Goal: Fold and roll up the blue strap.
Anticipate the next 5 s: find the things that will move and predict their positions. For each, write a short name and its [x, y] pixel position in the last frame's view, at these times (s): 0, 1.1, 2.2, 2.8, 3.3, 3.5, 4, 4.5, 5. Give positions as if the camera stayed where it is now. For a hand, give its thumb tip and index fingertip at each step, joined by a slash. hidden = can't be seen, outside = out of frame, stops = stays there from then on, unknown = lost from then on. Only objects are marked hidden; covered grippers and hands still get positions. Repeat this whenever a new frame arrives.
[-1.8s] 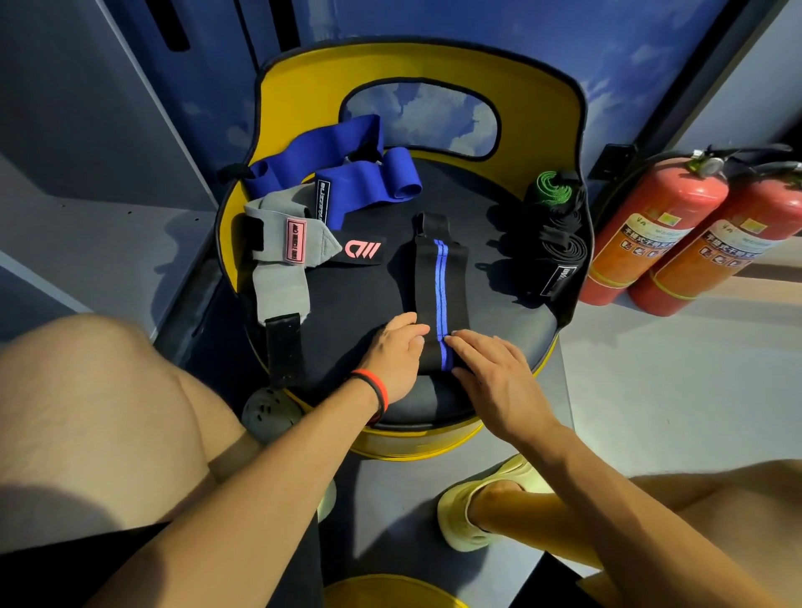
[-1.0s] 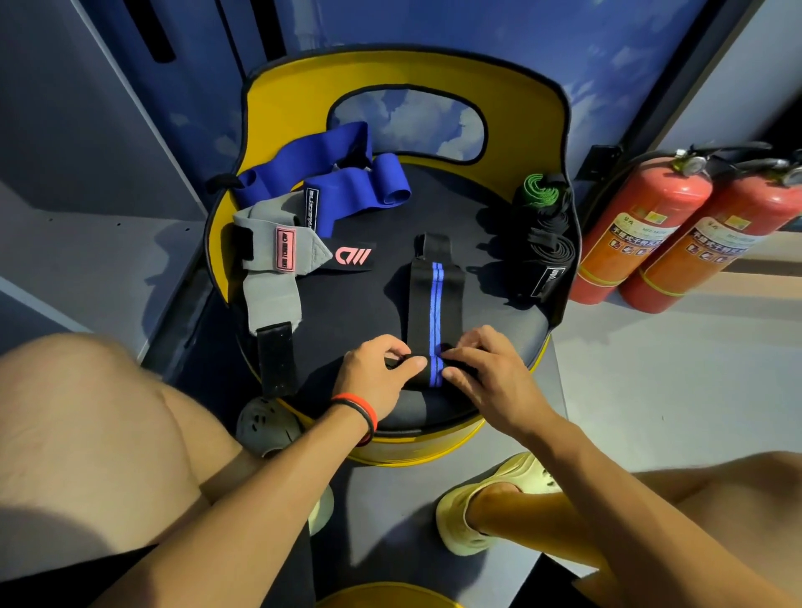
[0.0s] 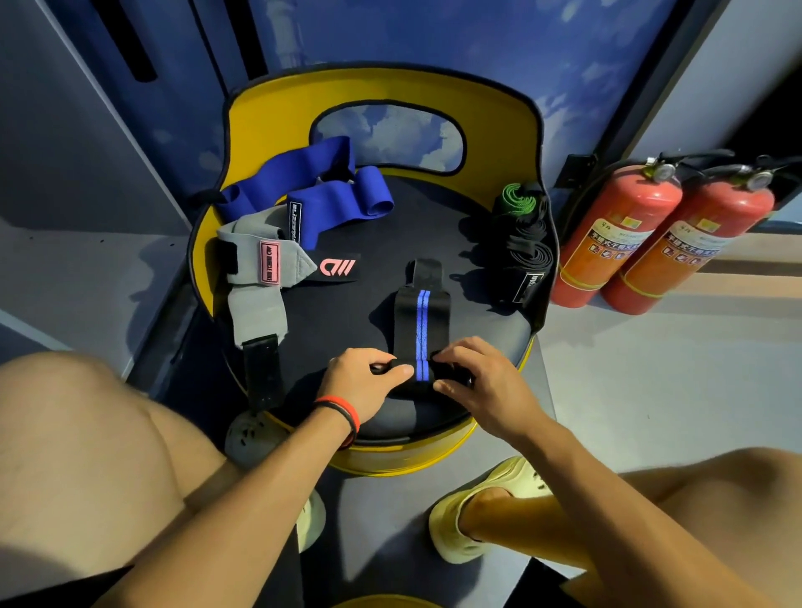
black wrist wrap with blue stripes: [422, 338] [424, 352] [428, 324] [425, 325] [425, 347] [424, 348] [426, 355] [426, 361] [426, 364]
left hand: [407, 366]/[400, 365] [406, 380]/[394, 358] [407, 312]/[431, 290] [398, 318]/[397, 323] [415, 363]/[402, 361] [412, 348]/[396, 349] [414, 353]/[411, 351] [413, 340]/[409, 353] [407, 341]/[410, 333]
right hand: [437, 385]/[436, 361] [437, 385]/[440, 359] [439, 389]/[435, 344] [440, 365]/[434, 327] [436, 370]/[440, 356] [430, 384]/[440, 350] [441, 371]/[439, 350] [442, 348]/[457, 344] [442, 388]/[440, 345]

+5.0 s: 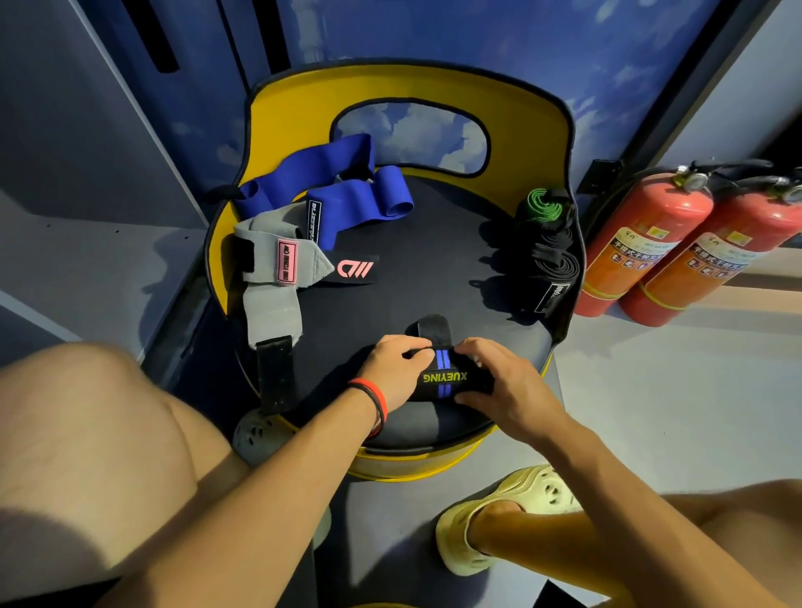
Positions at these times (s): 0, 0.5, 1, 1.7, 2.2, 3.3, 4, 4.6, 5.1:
black wrist wrap with blue stripes: [444, 374] [447, 378] [436, 363] [436, 336] [437, 339] [454, 292] [495, 192] [512, 190] [509, 193]
left hand: [426, 348]/[428, 340] [432, 350]/[430, 343] [431, 347]/[422, 326] [427, 306]/[429, 322] [429, 369]/[429, 318] [456, 319]/[449, 271] [501, 213]/[482, 187] [490, 221]/[489, 196] [401, 240]/[398, 237]
right hand: [460, 399]/[459, 354] [459, 389]/[457, 357] [450, 349]/[453, 342] [446, 365]/[453, 313] [433, 365]/[443, 331] [476, 314]/[480, 278] [517, 235]/[525, 205] [518, 234]/[524, 208] [440, 237]/[441, 209]

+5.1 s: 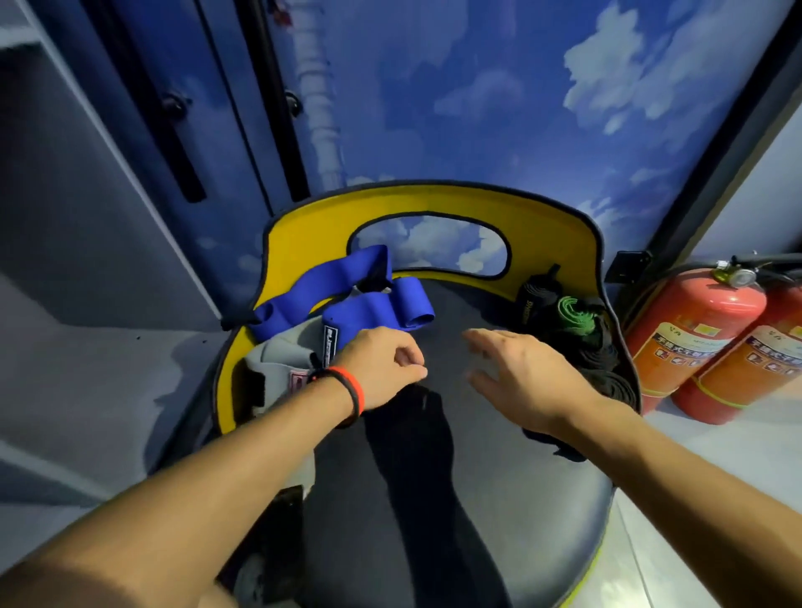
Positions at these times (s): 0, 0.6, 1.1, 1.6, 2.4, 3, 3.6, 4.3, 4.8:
blue strap: [376, 310] [376, 310] [371, 312] [392, 342] [437, 376] [447, 426] [461, 348] [449, 397] [440, 409]
left hand: [423, 371]/[419, 367] [309, 339]/[303, 325] [324, 390]/[354, 352] [301, 397]/[338, 380] [421, 339]/[402, 325] [456, 432]/[459, 384] [430, 383]/[407, 389] [406, 397]/[435, 363] [418, 394]/[420, 344]
right hand: [468, 371]/[466, 335] [373, 369]/[386, 371] [351, 359]/[369, 308] [413, 363]/[431, 370] [483, 405]/[482, 387] [474, 359]/[479, 362] [501, 318]/[514, 316] [452, 403]/[453, 398] [501, 548]/[496, 551]

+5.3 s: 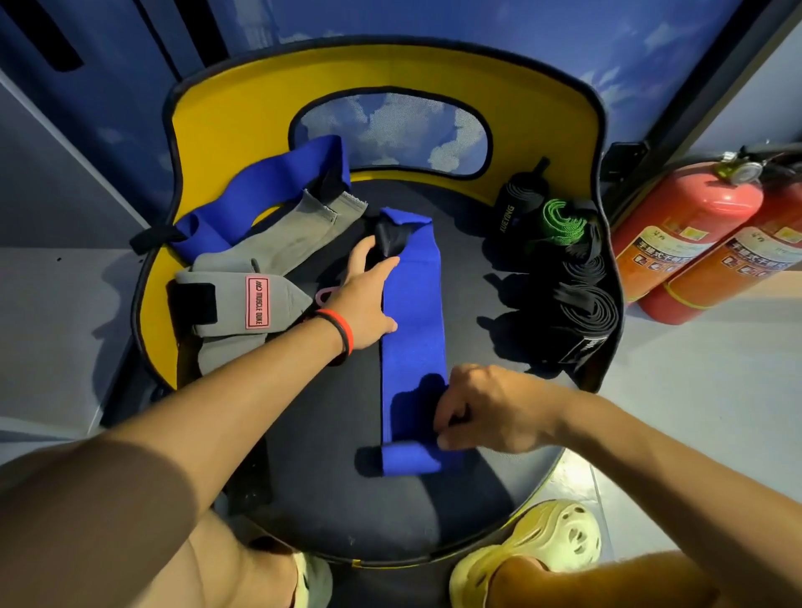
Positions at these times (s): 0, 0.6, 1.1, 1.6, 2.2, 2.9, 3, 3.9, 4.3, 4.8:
blue strap: [414, 345] [412, 346] [391, 359] [392, 342] [401, 351] stops
blue strap: [261, 186] [261, 186] [261, 186] [261, 186] [261, 181] [279, 158] [301, 157] [412, 252] [394, 300] [393, 332]
grey wrist wraps with pink logo: [246, 302] [246, 302] [246, 302] [246, 302] [246, 302] [246, 302] [246, 302] [235, 271] [221, 275] [221, 275]
left hand: [395, 326]/[394, 257] [411, 372]/[417, 308] [400, 407]/[418, 329] [400, 405]/[418, 330] [189, 246]/[178, 228] [230, 193]/[230, 190] [264, 214]/[269, 201] [267, 281]/[262, 248] [370, 243]/[353, 247] [364, 319]/[376, 290]
right hand: [439, 436]/[437, 436] [426, 341]/[417, 328] [416, 287]/[391, 244] [415, 256]/[422, 238] [318, 282]/[327, 285] [306, 262]/[310, 191] [304, 260]/[318, 167] [412, 263]/[427, 271] [416, 343]/[415, 346] [423, 304]/[439, 308]

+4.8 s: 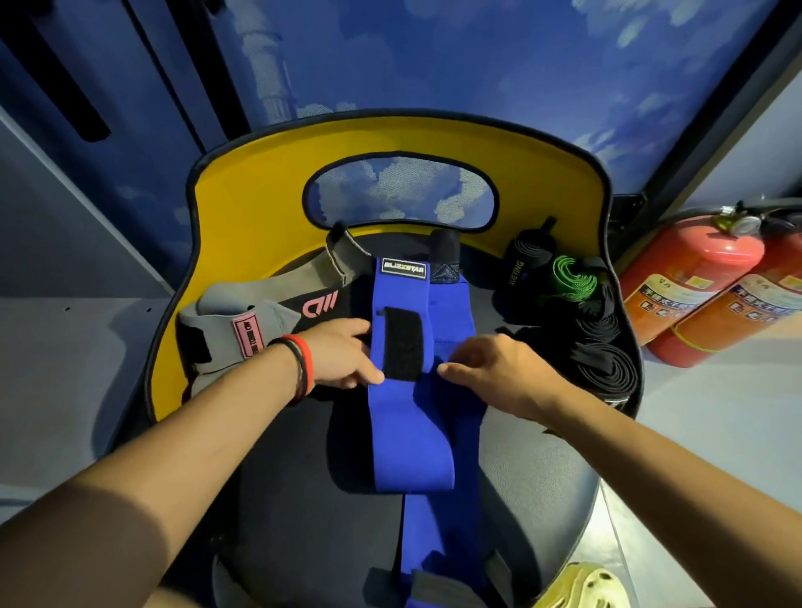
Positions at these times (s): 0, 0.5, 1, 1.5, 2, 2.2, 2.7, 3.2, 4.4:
blue strap: [461, 445] [461, 445] [461, 445] [461, 445] [405, 463] [385, 469] [374, 443] [384, 454] [386, 452]
blue strap: [405, 389] [396, 428] [405, 433] [471, 410] [474, 430] [459, 438] [460, 433] [447, 414] [435, 414]
left hand: [378, 379]/[388, 347] [394, 417]/[374, 408] [385, 356]/[411, 303] [401, 346]/[409, 317] [393, 338]/[404, 344] [381, 311]/[387, 317] [384, 302]/[390, 306] [398, 287]/[420, 292] [401, 282]/[404, 283]
right hand: [438, 365]/[453, 367] [425, 376]/[426, 344] [420, 328]/[428, 320] [471, 331]/[465, 325] [451, 331]/[461, 328] [433, 356]/[427, 342] [435, 313]/[431, 320] [452, 295]/[451, 301] [437, 312]/[430, 327]

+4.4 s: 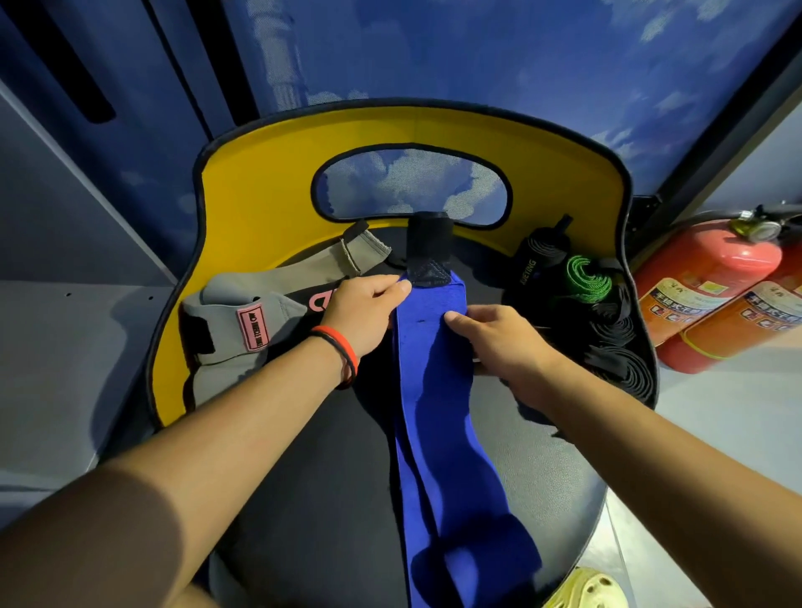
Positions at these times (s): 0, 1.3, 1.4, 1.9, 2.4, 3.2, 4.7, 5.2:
blue strap: [407, 458] [414, 448] [413, 450] [412, 451] [416, 530] [428, 510] [440, 538] [436, 575]
blue strap: [441, 414] [450, 393] [448, 392] [446, 402] [439, 393] [443, 352] [449, 381] [452, 410]
left hand: [412, 277]/[414, 279] [418, 300]/[414, 307] [427, 300]/[410, 295] [421, 337]/[414, 335] [427, 328]/[417, 308] [413, 375]/[420, 346] [426, 441]/[411, 377] [432, 499]/[434, 508]
right hand: [447, 309]/[439, 325] [449, 345]/[467, 306] [447, 349]/[463, 296] [448, 360]/[458, 341] [440, 367]/[450, 329] [438, 380]/[458, 386] [464, 513]/[460, 482] [474, 567]/[481, 535]

